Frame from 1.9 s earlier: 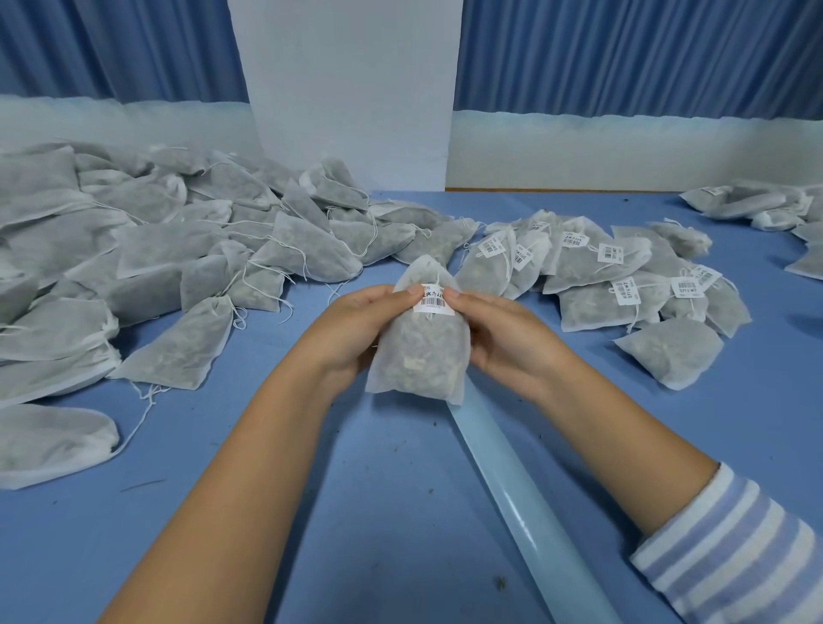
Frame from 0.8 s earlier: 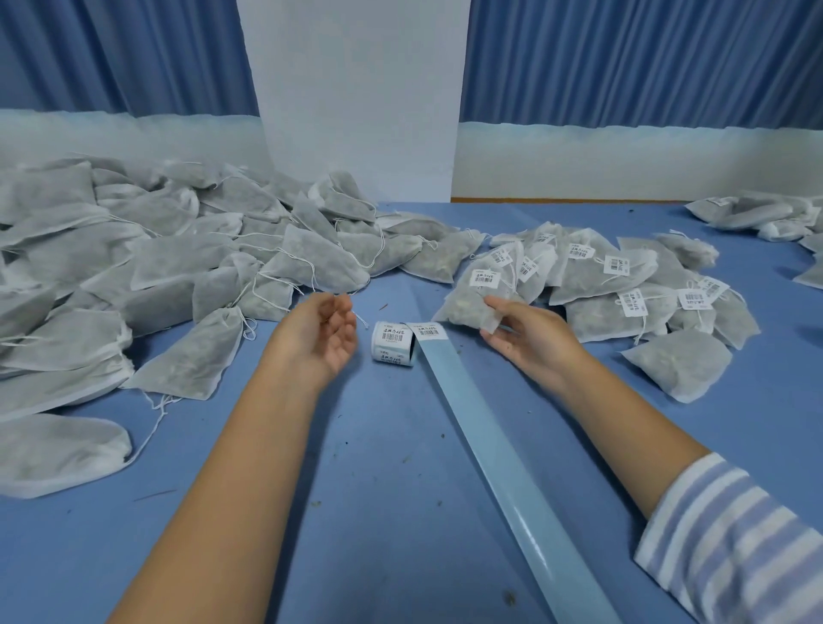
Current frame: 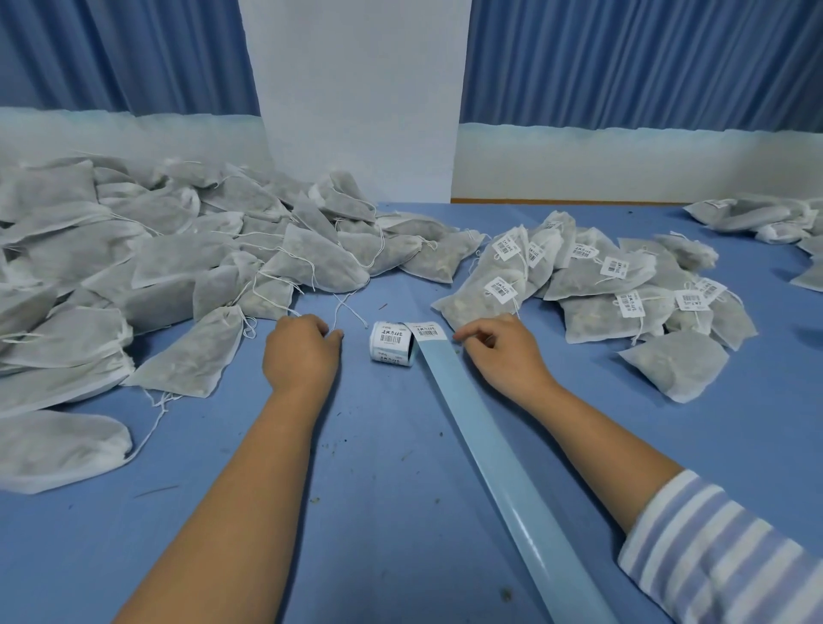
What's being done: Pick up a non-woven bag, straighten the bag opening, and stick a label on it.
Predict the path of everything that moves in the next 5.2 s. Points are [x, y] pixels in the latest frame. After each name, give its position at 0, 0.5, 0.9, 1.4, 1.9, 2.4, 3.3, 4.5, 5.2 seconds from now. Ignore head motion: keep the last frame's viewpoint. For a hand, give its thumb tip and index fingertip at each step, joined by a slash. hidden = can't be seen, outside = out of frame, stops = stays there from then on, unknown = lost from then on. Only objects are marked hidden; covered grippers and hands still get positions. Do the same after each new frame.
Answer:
white non-woven drawstring bag: [318, 261] [308, 263] [332, 301] [344, 325] [355, 347] [349, 377] [354, 381] [359, 392] [361, 395]
left hand: [332, 327]/[326, 335] [358, 292]/[362, 302] [424, 329]/[417, 336] [384, 331]/[395, 331] [377, 304]/[392, 312] [405, 312]/[417, 321] [423, 318]/[436, 323] [414, 321]/[426, 340] [415, 325]/[423, 344]
right hand: [469, 339]/[451, 335] [468, 320]/[451, 314] [415, 354]/[401, 354] [454, 283]/[426, 282] [479, 274]/[451, 259] [425, 328]/[417, 313] [435, 332]/[425, 327] [421, 333]/[417, 329] [426, 338]/[422, 341]

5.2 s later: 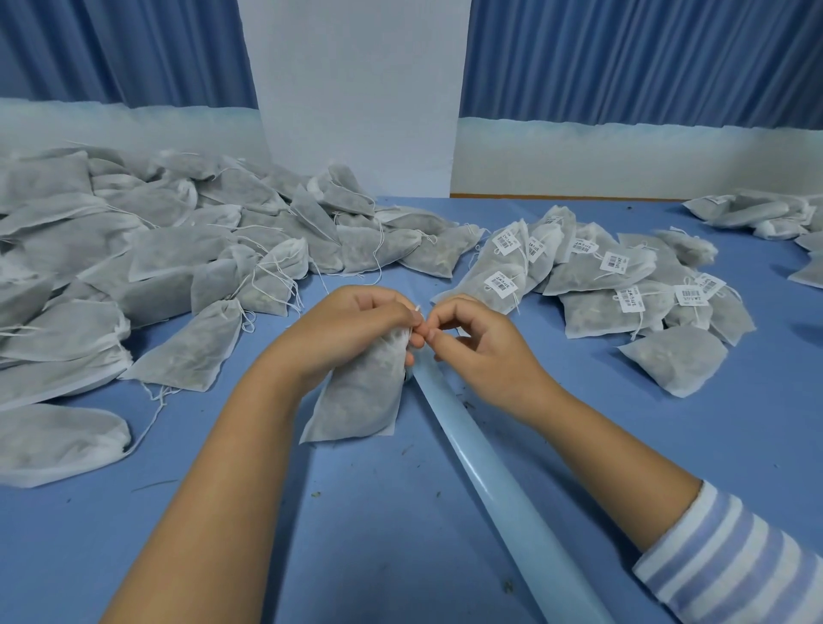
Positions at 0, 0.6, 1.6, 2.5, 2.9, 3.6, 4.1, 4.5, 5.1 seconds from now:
white non-woven drawstring bag: [361, 389] [360, 389] [361, 391] [361, 391] [359, 398] [362, 401] [375, 405] [374, 400] [382, 332]
left hand: [416, 318]/[424, 337] [418, 311]/[423, 327] [423, 321]/[429, 333] [421, 316]/[428, 329] [446, 342]/[437, 330] [435, 329]/[430, 338] [454, 342]/[447, 349] [462, 320]/[451, 331] [390, 254]/[388, 265]
right hand: [426, 332]/[423, 335] [424, 329]/[435, 313] [434, 320]/[428, 320] [424, 332]/[427, 323] [432, 316]/[428, 318] [465, 284]/[464, 293] [472, 283]/[472, 291] [479, 275]/[479, 284] [420, 318]/[419, 318]

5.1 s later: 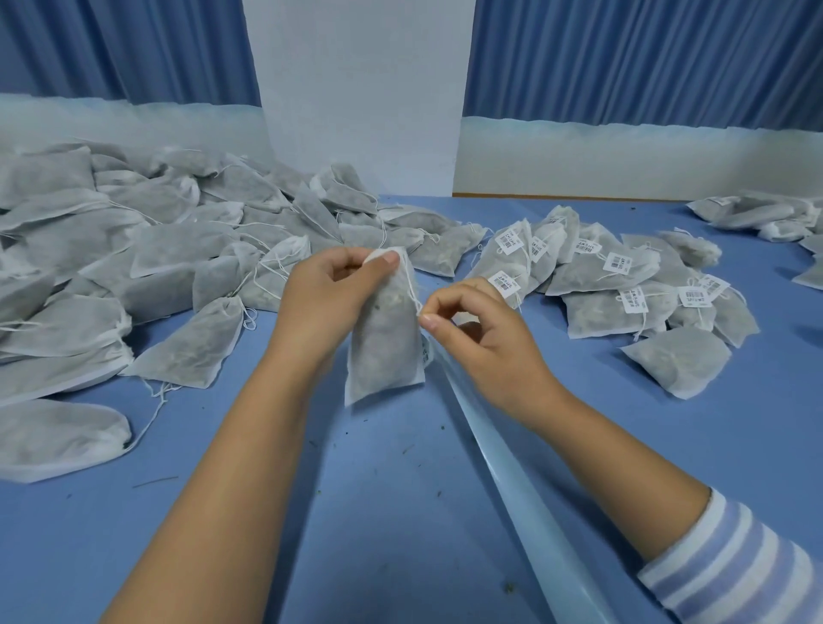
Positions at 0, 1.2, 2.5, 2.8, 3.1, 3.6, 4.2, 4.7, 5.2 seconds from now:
white non-woven drawstring bag: [385, 331] [420, 321] [382, 324] [393, 325] [394, 326] [388, 326] [388, 326] [385, 325] [393, 329]
label roll with blue backing strip: [482, 428] [482, 428] [467, 428] [469, 430] [468, 438] [461, 440] [464, 442] [471, 444] [487, 444]
left hand: [392, 252]/[391, 264] [419, 294]/[419, 300] [385, 296]/[400, 309] [391, 299]/[406, 304] [392, 301]/[405, 303] [392, 304]/[414, 316] [394, 302]/[412, 310] [392, 302]/[410, 310] [396, 297]/[416, 304]
right hand: [422, 317]/[422, 317] [446, 306]/[430, 308] [438, 344]/[428, 316] [435, 341]/[432, 320] [418, 356]/[423, 323] [420, 348]/[421, 335] [418, 346]/[424, 331] [423, 341]/[421, 329] [433, 332]/[433, 335]

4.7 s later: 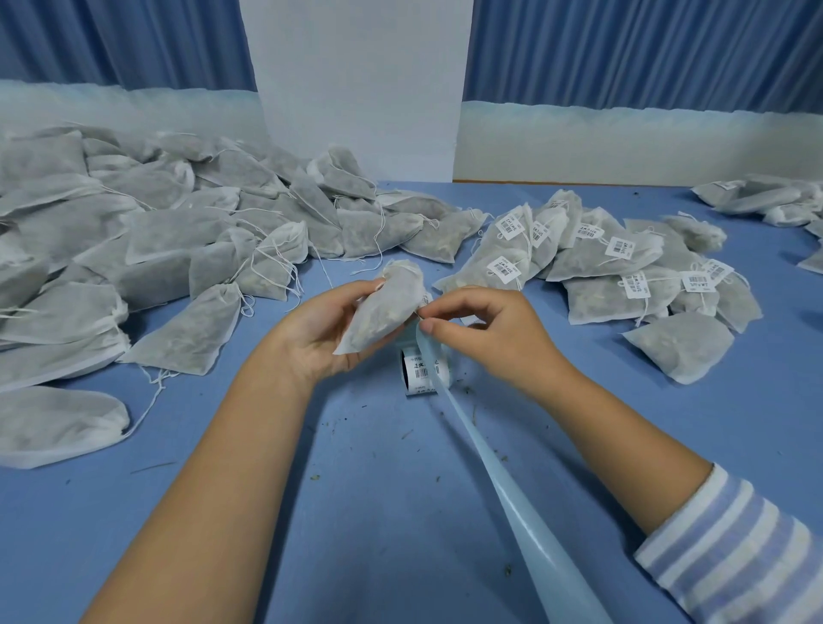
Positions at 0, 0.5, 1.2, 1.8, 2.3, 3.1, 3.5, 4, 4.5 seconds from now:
white non-woven drawstring bag: [383, 310] [392, 314] [411, 349] [393, 329] [363, 322] [365, 324] [356, 320] [364, 308] [396, 275]
label roll with blue backing strip: [469, 427] [486, 427] [486, 425] [476, 419] [464, 419] [465, 418] [461, 416] [475, 422] [485, 442]
white barcode label: hidden hidden hidden [442, 303] [426, 314] [444, 300] [471, 293] [462, 284] hidden
left hand: [391, 287]/[409, 295] [394, 281]/[415, 289] [413, 320]/[420, 332] [388, 299]/[407, 301] [378, 292]/[402, 297] [381, 295]/[403, 300] [365, 290]/[391, 293] [366, 273]/[372, 285] [379, 252]/[384, 255]
right hand: [421, 326]/[419, 314] [432, 317]/[432, 320] [439, 306]/[437, 303] [448, 297]/[449, 298] [440, 308]/[439, 308] [465, 292]/[453, 301] [490, 290]/[476, 292] [483, 282]/[479, 287] [493, 262]/[494, 266]

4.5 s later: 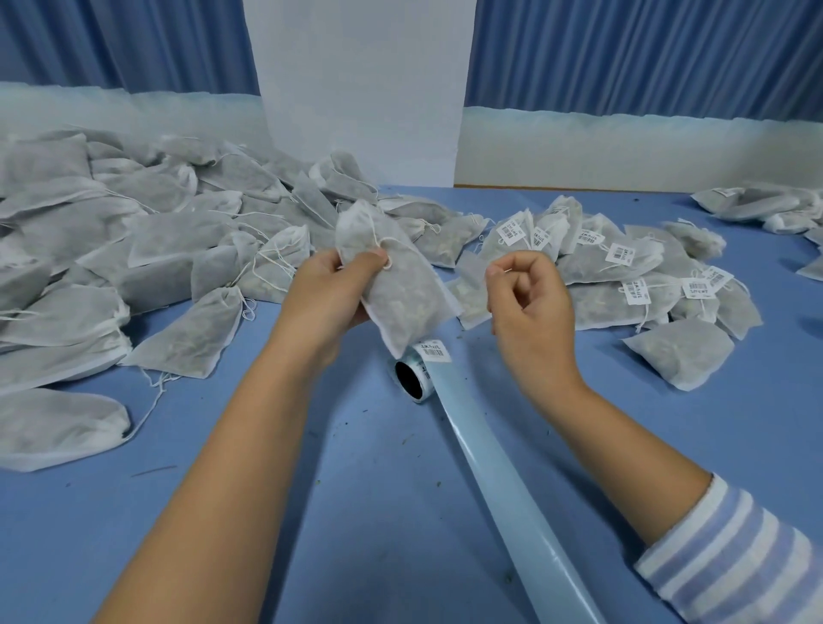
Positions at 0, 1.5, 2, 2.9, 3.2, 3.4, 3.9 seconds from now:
white non-woven drawstring bag: [397, 280] [433, 316] [430, 315] [428, 314] [427, 295] [449, 266] [503, 271]
white barcode label: hidden [432, 282] [425, 279] [416, 280] [414, 262] [446, 238] [501, 256]
left hand: [381, 257]/[386, 260] [418, 271]/[440, 285] [415, 269]/[442, 283] [418, 284]/[439, 284] [398, 255]/[423, 256] [395, 251]/[412, 262] [365, 283]/[372, 288]
right hand: [494, 268]/[495, 272] [460, 305]/[442, 288] [452, 303]/[434, 269] [441, 306]/[426, 274] [444, 301]/[436, 260] [471, 277]/[469, 244] [504, 285]/[499, 282]

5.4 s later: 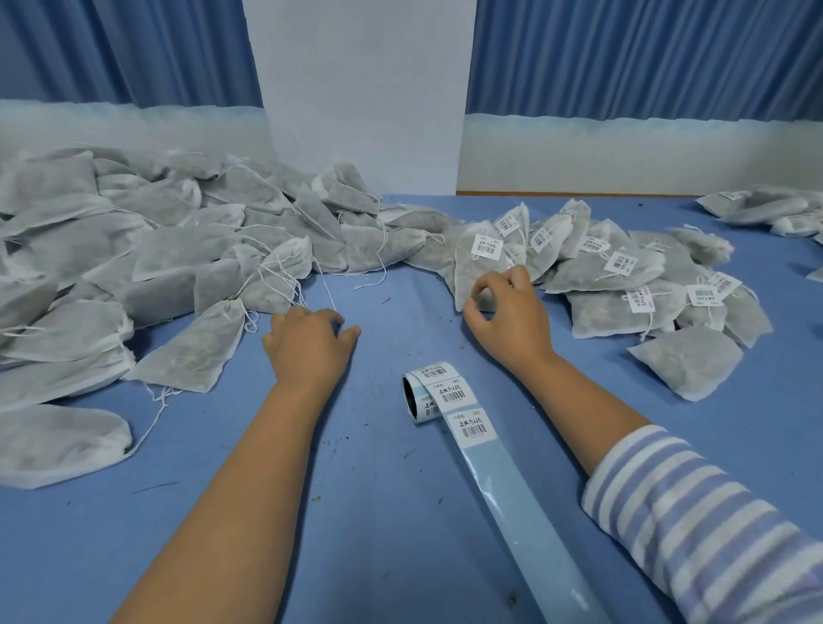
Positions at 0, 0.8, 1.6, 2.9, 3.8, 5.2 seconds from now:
white non-woven drawstring bag: hidden [330, 276] hidden [362, 349] [361, 352] [383, 347]
label roll with blue backing strip: [487, 461] [487, 461] [487, 461] [487, 461] [523, 517] [474, 437]
left hand: [351, 323]/[337, 324] [409, 284]/[416, 289] [395, 299]/[397, 297] [375, 288]/[385, 300] [370, 293]/[381, 306] [395, 302]/[402, 315]
right hand: [469, 300]/[476, 294] [417, 313]/[412, 278] [428, 239]/[408, 253] [402, 314]/[400, 296] [372, 396]/[423, 408] [433, 293]/[414, 275]

